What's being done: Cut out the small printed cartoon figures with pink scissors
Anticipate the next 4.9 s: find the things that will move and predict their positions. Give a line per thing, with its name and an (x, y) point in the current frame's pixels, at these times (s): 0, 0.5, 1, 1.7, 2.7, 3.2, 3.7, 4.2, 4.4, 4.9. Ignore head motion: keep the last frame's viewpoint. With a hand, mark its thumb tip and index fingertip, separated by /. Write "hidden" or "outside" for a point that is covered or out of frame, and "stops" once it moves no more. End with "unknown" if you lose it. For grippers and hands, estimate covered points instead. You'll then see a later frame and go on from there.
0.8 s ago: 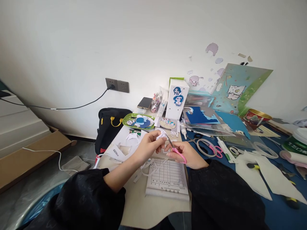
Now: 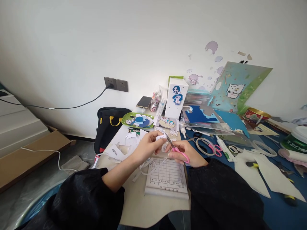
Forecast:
small white printed paper cutout: (162, 137) (163, 140) (162, 134) (161, 135) (163, 136) (164, 140) (164, 137) (165, 140) (165, 140) (166, 142)

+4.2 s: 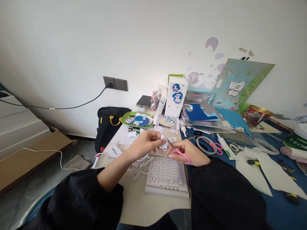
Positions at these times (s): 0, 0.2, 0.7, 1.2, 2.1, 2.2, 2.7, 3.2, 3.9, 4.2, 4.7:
pink-handled scissors: (176, 150) (176, 150) (176, 150) (180, 141) (183, 136) (183, 136) (182, 137) (172, 135) (178, 136) (181, 136) (178, 138)
small white printed paper cutout: (164, 139) (164, 139) (165, 141) (173, 140) (176, 136) (176, 136) (174, 136) (166, 139) (166, 139) (166, 139) hidden
left hand: (168, 141)/(164, 146) (168, 139)/(165, 145) (168, 142)/(164, 146) (164, 137)/(161, 142) (168, 151)/(166, 152) (168, 151)/(166, 152) (151, 140)/(147, 143) (148, 138)/(147, 140) (170, 154)/(165, 150) (168, 152)/(166, 142) (171, 158)/(166, 146)
right hand: (169, 160)/(168, 157) (169, 159)/(168, 157) (169, 160)/(169, 158) (171, 145)/(172, 146) (177, 132)/(174, 132) (177, 132)/(174, 132) (174, 135)/(172, 133) (166, 134)/(166, 132) unknown

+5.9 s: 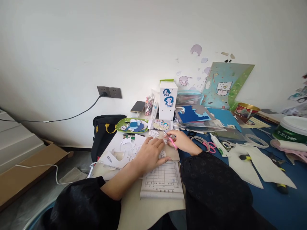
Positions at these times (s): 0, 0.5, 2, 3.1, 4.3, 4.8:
small white cartoon figure cutout: (163, 155) (163, 155) (163, 155) (163, 155) (163, 149) (162, 145)
left hand: (172, 158)/(168, 146) (165, 146)/(165, 143) (156, 139)/(157, 135) (156, 139)/(157, 134) (161, 153)/(162, 154) (161, 148)/(159, 149)

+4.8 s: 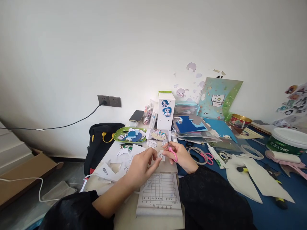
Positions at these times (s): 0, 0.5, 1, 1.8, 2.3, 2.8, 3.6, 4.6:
pink-handled scissors: (171, 150) (169, 151) (171, 150) (167, 159) stops
small white cartoon figure cutout: (162, 156) (160, 154) (161, 153) (154, 148) (154, 148) (154, 146) (153, 145) (155, 149)
left hand: (160, 159)/(158, 160) (161, 155)/(160, 161) (160, 153)/(158, 158) (155, 148)/(154, 153) (154, 147)/(154, 151) (161, 154)/(158, 152) (157, 149)/(155, 155) (156, 149)/(154, 155)
right hand: (164, 149)/(161, 149) (162, 150)/(162, 151) (164, 148)/(163, 150) (159, 165)/(157, 161) (159, 167)/(156, 160) (157, 166)/(159, 165) (158, 161)/(156, 160) (157, 166)/(160, 164)

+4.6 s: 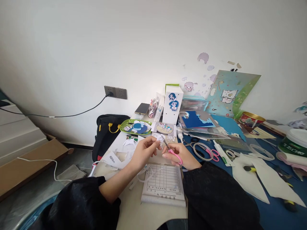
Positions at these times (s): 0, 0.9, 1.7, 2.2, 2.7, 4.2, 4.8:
pink-handled scissors: (171, 151) (172, 153) (172, 153) (172, 155) (172, 156) (175, 146) (175, 146)
small white cartoon figure cutout: (160, 141) (160, 141) (160, 141) (160, 144) (160, 145) hidden (166, 144)
left hand: (161, 141)/(159, 147) (161, 141)/(158, 147) (161, 141)/(159, 146) (163, 144)/(160, 149) (162, 145)/(159, 151) (146, 149)/(140, 152) (160, 144)/(156, 149)
right hand: (162, 158)/(164, 156) (164, 156)/(164, 156) (164, 159)/(164, 157) (164, 162)/(164, 160) (165, 163)/(164, 162) (167, 150)/(168, 151) (167, 149)/(168, 148)

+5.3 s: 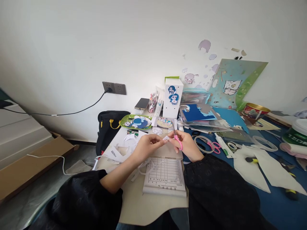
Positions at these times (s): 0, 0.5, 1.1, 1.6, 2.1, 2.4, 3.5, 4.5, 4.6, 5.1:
small white cartoon figure cutout: (166, 139) (170, 145) (170, 146) (170, 146) hidden hidden hidden hidden hidden hidden
left hand: (166, 139)/(163, 144) (157, 139)/(157, 134) (156, 138)/(156, 135) (164, 140)/(161, 142) (168, 143)/(168, 144) (166, 140)/(165, 144) (164, 143)/(166, 148) (164, 142)/(163, 145) (165, 144)/(164, 147) (166, 145)/(165, 149)
right hand: (168, 137)/(168, 138) (170, 143)/(169, 141) (171, 142)/(170, 139) (166, 141)/(167, 141) (168, 139)/(170, 144) (166, 144)/(170, 148) (166, 143)/(168, 145) (165, 144)/(166, 145) (165, 143)/(166, 145) (166, 143)/(169, 148)

